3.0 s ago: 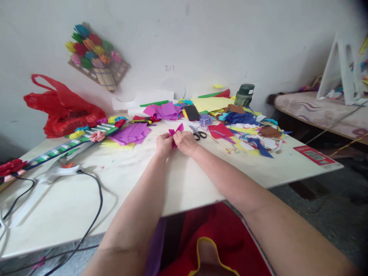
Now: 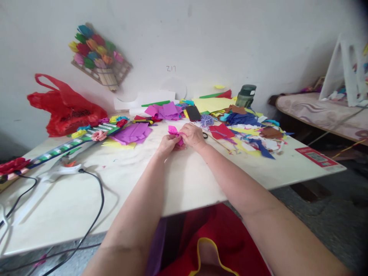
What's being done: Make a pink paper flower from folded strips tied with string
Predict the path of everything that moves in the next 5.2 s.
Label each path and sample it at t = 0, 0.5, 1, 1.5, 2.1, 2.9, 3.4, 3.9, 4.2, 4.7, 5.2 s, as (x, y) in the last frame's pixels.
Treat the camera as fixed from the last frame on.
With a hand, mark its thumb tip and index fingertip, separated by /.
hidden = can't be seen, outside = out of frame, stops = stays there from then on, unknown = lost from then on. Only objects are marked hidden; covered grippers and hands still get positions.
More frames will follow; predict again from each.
left hand: (184, 136)/(182, 141) (183, 136)/(181, 142) (186, 137)/(183, 144) (184, 138)/(182, 144) (186, 138)/(183, 144) (186, 140)/(182, 145) (181, 133)/(178, 141) (178, 132)/(177, 139) (169, 125)/(170, 132) (186, 138)/(181, 131) (185, 135)/(180, 134)
right hand: (180, 133)/(179, 134) (181, 132)/(181, 133) (182, 134)/(183, 135) (182, 135)/(180, 133) (183, 136)/(182, 135) (185, 137)/(187, 135) (184, 130)/(184, 131) (183, 132)/(182, 133) (186, 131)/(185, 133) (188, 131)/(188, 133) (185, 131)/(189, 134)

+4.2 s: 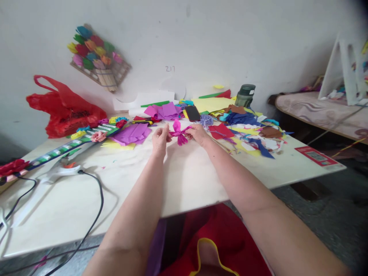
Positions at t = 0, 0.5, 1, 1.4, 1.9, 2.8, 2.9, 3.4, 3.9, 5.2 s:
left hand: (168, 125)/(169, 133) (185, 139)/(181, 131) (184, 135)/(180, 134) (183, 136)/(178, 134) (183, 137)/(179, 134) (183, 137)/(179, 131) (183, 137)/(179, 131) (184, 138)/(181, 132) (182, 136)/(180, 134) (178, 135)/(175, 139)

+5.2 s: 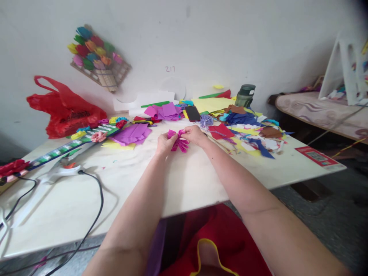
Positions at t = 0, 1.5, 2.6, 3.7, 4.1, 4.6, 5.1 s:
left hand: (178, 135)/(175, 139) (180, 139)/(178, 134) (181, 139)/(178, 137) (184, 140)/(182, 138) stops

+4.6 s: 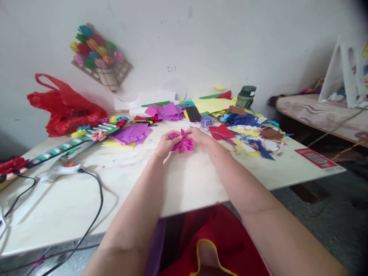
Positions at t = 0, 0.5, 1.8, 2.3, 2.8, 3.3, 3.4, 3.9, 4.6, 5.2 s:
left hand: (184, 137)/(181, 137) (185, 140)/(181, 138) (181, 142)/(178, 141) (181, 141)/(178, 142) (179, 142)/(176, 144) (178, 141)/(176, 143) (179, 141)/(176, 143) (180, 142)/(178, 143) (176, 140)/(177, 139) (178, 140)/(179, 139)

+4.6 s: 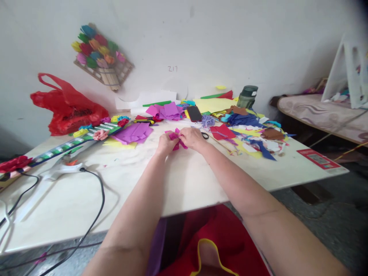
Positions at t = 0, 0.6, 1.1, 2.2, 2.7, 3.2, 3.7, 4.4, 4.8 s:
pink paper flower: (177, 139) (179, 138) (176, 138) (183, 144) (184, 144) (181, 140) (181, 139) (181, 139) (176, 140)
left hand: (177, 140)/(178, 139) (179, 140)/(180, 139) (178, 140)/(178, 138) (186, 144)/(186, 142) (187, 144)/(185, 142) (183, 139)/(180, 140) (181, 141)/(180, 141) (179, 141)/(178, 143) (178, 141)/(178, 143)
right hand: (180, 136)/(179, 137) (181, 135)/(182, 137) (181, 136)/(179, 136) (184, 139)/(184, 140) (183, 139)/(186, 141) (190, 131)/(185, 130) (183, 136)/(187, 138) (182, 136)/(183, 138) (178, 137)/(179, 139)

